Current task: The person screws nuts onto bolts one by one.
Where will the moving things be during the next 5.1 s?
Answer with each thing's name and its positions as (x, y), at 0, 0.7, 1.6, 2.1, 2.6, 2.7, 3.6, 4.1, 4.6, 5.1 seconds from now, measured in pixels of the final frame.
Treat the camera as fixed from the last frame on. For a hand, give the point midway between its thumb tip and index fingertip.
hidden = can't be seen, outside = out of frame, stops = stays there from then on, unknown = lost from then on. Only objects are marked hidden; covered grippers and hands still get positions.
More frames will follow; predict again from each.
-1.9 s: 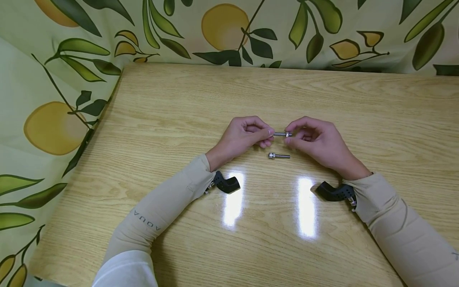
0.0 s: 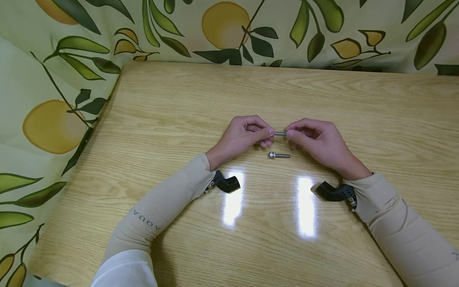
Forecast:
left hand: (276, 132) (276, 132) (276, 132) (276, 132) (276, 132) (276, 133) (277, 133) (278, 137) stops
right hand: (290, 133) (290, 133) (289, 135) (289, 134) (289, 136) (290, 136) (290, 136) (290, 141) stops

